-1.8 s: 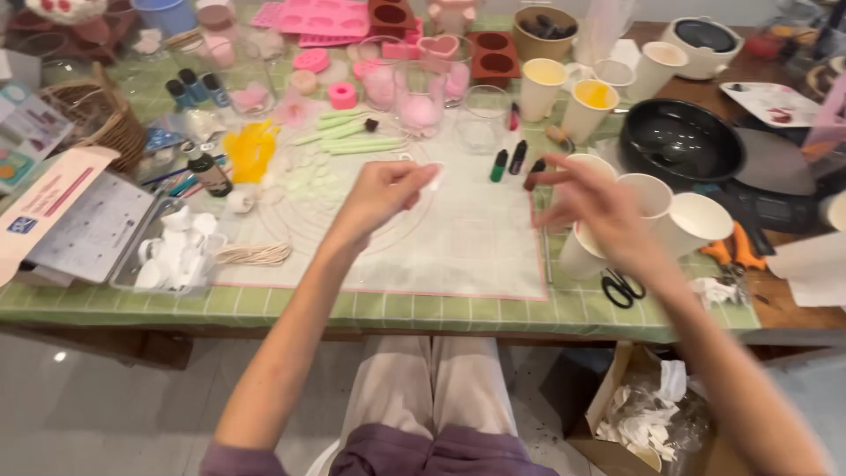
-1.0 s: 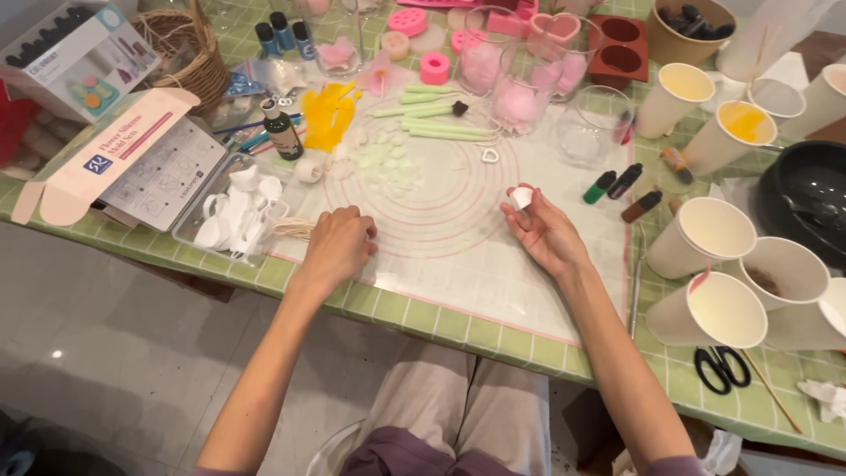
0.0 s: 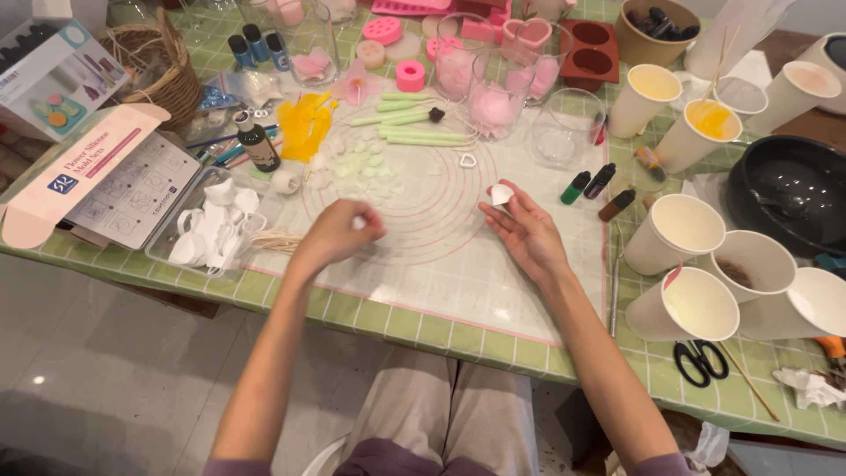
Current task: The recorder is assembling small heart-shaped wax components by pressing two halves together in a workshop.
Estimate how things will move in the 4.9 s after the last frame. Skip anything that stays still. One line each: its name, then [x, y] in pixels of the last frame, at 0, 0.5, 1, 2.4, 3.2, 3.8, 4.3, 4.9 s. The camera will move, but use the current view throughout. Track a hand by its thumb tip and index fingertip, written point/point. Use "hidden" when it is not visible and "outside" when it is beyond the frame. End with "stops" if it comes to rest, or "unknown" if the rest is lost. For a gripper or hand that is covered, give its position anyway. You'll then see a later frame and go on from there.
white petal mold half (cupped): [501, 194] [515, 192] [516, 190] [519, 183] [527, 182] [533, 182] stops
white petal mold half (with knob): [358, 222] [491, 174] [492, 175] [513, 162] [531, 174] [534, 173] stops
left hand: [380, 233]/[376, 230] [512, 186]/[508, 185] [509, 184]/[504, 180] [504, 169]/[510, 155] [522, 193]/[530, 181] [531, 190]/[534, 164] [530, 186]/[532, 175] [538, 187]/[533, 181]
right hand: [515, 198]/[501, 182] [534, 191]/[515, 174] [521, 192]/[510, 176] [536, 186]/[521, 173] [541, 184]/[525, 175] [541, 192]/[541, 167] [543, 190]/[533, 167] [552, 190]/[535, 173]

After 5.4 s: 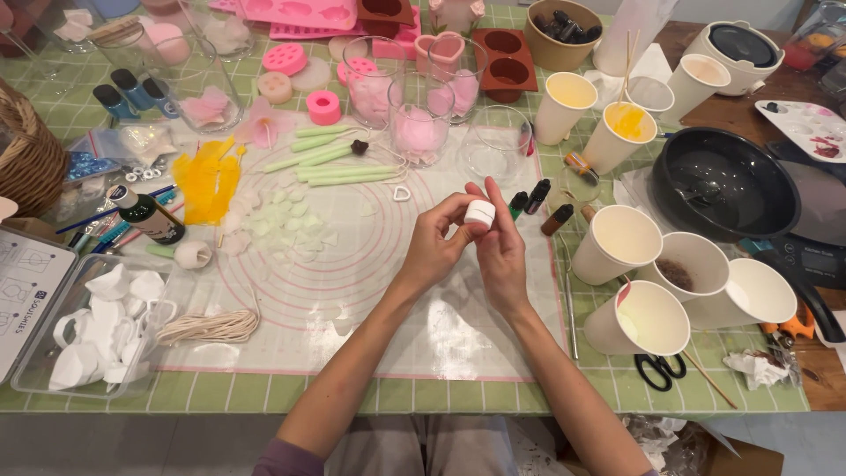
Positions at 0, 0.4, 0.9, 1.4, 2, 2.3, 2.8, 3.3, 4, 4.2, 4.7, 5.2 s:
white petal mold half (with knob): [481, 209] [480, 215] [476, 208] [477, 215] [479, 210] [478, 212] [479, 218] [475, 213] [460, 211] [455, 211] [431, 212] [397, 199]
left hand: [483, 226]/[485, 206] [479, 223]/[479, 211] [479, 224]/[483, 203] [474, 226]/[480, 215] [480, 228]/[485, 209] [483, 222]/[484, 215] [488, 224]/[483, 218] [481, 220]/[482, 214] [468, 208]/[462, 196] [456, 207]/[458, 199] [462, 215]/[466, 201] [427, 201]/[425, 198]
right hand: [490, 234]/[491, 180] [483, 230]/[477, 202] [498, 220]/[494, 176] [478, 222]/[464, 194] [489, 221]/[474, 192] [484, 218]/[469, 201] [493, 222]/[476, 208] [491, 217]/[471, 201] [467, 224]/[468, 199] [475, 220]/[470, 198] [475, 226]/[469, 207] [486, 218]/[475, 197]

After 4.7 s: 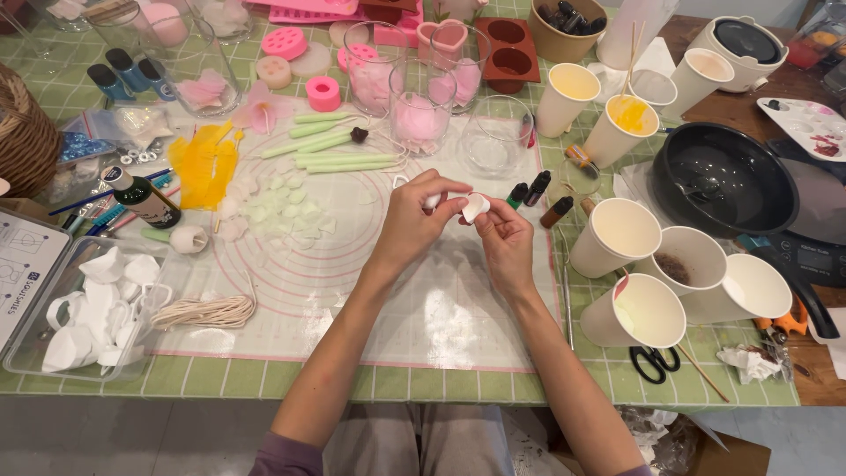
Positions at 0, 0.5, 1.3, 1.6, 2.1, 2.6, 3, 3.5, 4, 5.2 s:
white petal mold half (cupped): [476, 206] [481, 199] [459, 212] [455, 211] [450, 215] [457, 209] [458, 210] [462, 205] [455, 212] [467, 201]
white petal mold half (with knob): [434, 200] [400, 186] [306, 264] [315, 259] [331, 250] [421, 208] [424, 210] [427, 214] [429, 209] [439, 177]
left hand: [465, 202]/[469, 189] [430, 188]/[427, 185] [318, 278]/[316, 265] [322, 301]/[322, 288] [356, 257]/[360, 252] [452, 211]/[450, 212] [451, 207]/[445, 206] [459, 208]/[455, 206] [451, 209]/[445, 208] [445, 184]/[446, 166]
right hand: [477, 214]/[471, 196] [488, 207]/[478, 185] [470, 207]/[452, 191] [472, 206]/[450, 193] [467, 210]/[444, 196] [472, 209]/[452, 196] [477, 205]/[452, 195] [469, 208]/[451, 200] [472, 207]/[452, 197] [479, 204]/[462, 189]

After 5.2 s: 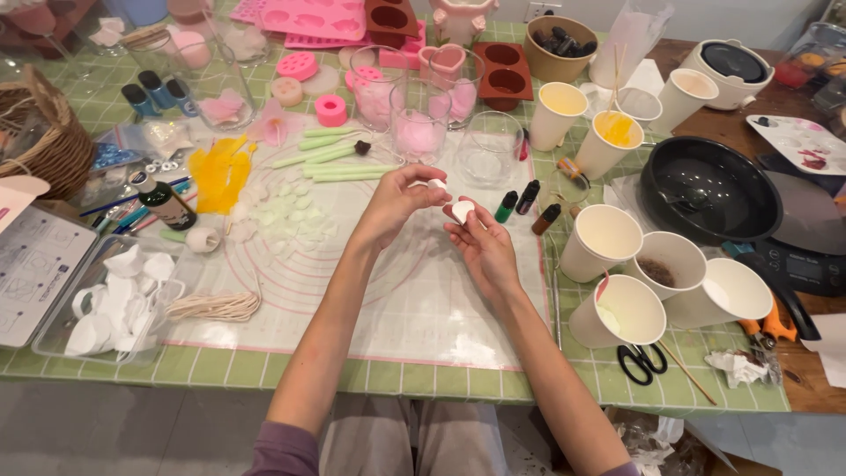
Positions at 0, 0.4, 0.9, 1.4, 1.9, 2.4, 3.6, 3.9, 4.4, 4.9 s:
white petal mold half (with knob): [436, 186] [460, 191] [466, 198] [474, 199] [476, 198] [477, 201] [473, 196] [475, 199] [471, 205] [469, 206]
left hand: [441, 193]/[443, 177] [461, 201]/[461, 183] [467, 211]/[468, 190] [471, 217]/[475, 186] [474, 216]/[473, 197] [476, 211]/[475, 199] [472, 208]/[472, 194] [480, 222]/[469, 203] [475, 218]/[478, 202] [470, 212]/[472, 199]
right hand: [473, 213]/[459, 199] [480, 208]/[473, 192] [486, 204]/[470, 189] [483, 207]/[475, 188] [480, 215]/[478, 188] [485, 215]/[475, 189] [484, 210]/[472, 183] [489, 210]/[472, 185] [463, 221]/[473, 174] [468, 212]/[462, 189]

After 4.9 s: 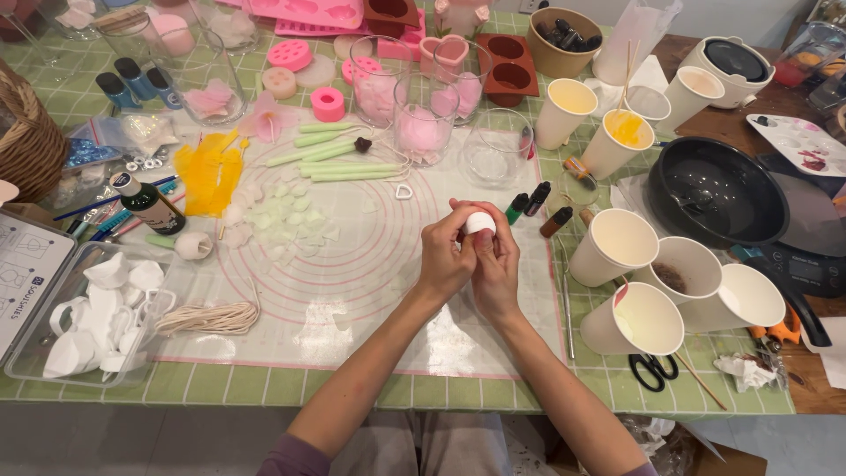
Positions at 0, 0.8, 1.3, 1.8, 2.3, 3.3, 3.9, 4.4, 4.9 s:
white petal mold half (cupped): [480, 226] [486, 228] [486, 226] [478, 215] [484, 215] [495, 233] stops
white petal mold half (with knob): [481, 219] [486, 221] [486, 220] [468, 210] [460, 205] [457, 211] [459, 220] stops
left hand: [481, 225]/[483, 211] [493, 234]/[491, 221] [495, 233]/[492, 217] [472, 209]/[483, 195] [455, 198]/[463, 197] [456, 212]/[457, 179] [456, 220]/[462, 193] [457, 234]/[465, 202] [454, 227]/[461, 200]
right hand: [482, 227]/[474, 201] [504, 223]/[484, 205] [500, 222]/[484, 204] [483, 219]/[473, 198] [498, 218]/[480, 204] [466, 226]/[475, 207] [470, 226]/[469, 219] [465, 232]/[460, 218] [469, 227]/[458, 217]

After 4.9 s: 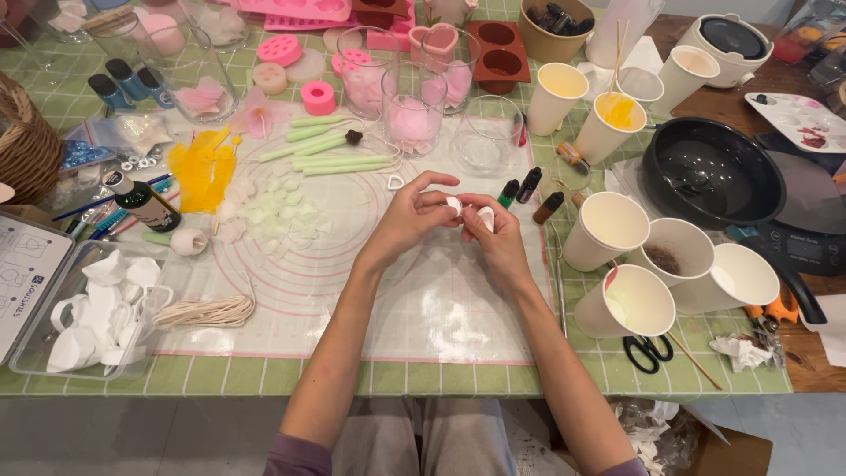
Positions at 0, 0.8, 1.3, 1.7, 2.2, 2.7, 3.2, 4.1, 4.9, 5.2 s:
white petal mold half (cupped): [486, 218] [490, 213] [468, 220] [475, 214] [451, 211] [438, 215] [450, 208] [457, 204] stops
white petal mold half (with knob): [453, 205] hidden hidden [195, 203] [268, 237] [333, 267] [364, 248] [418, 214] [434, 182] [452, 196]
left hand: [450, 210]/[457, 184] [429, 190]/[423, 187] [248, 217]/[239, 214] [183, 198]/[201, 187] [327, 314]/[320, 297] [365, 270]/[360, 269] [439, 210]/[438, 210] [450, 208]/[436, 211] [429, 181]/[435, 170] [447, 200]/[447, 186]
right hand: [465, 209]/[455, 201] [475, 204]/[464, 199] [475, 201]/[453, 203] [486, 201]/[458, 198] [464, 207]/[449, 198] [454, 220]/[436, 198] [464, 214]/[448, 192] [470, 206]/[455, 189] [481, 199]/[459, 186] [476, 198]/[461, 187]

